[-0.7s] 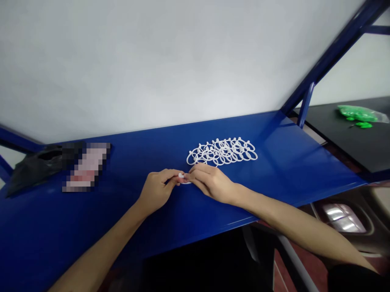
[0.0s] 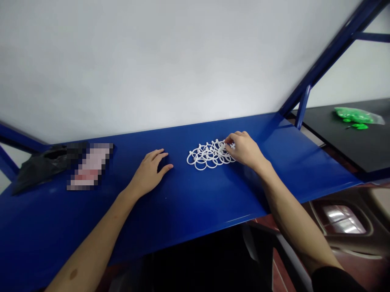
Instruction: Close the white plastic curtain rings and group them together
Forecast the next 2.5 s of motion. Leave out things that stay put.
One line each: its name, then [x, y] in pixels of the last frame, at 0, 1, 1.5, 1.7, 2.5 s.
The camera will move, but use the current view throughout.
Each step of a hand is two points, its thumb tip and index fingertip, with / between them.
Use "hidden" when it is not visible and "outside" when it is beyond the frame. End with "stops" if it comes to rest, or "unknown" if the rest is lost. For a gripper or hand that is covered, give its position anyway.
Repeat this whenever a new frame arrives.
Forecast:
left hand: [171, 163]/[168, 154] [224, 172]/[222, 142] [224, 164]/[212, 137] [223, 163]/[209, 136] [192, 158]/[186, 146]
right hand: [227, 144]/[226, 144] [214, 160]/[215, 133] [214, 154]/[216, 137] [214, 156]/[216, 137] [217, 151]/[219, 139]

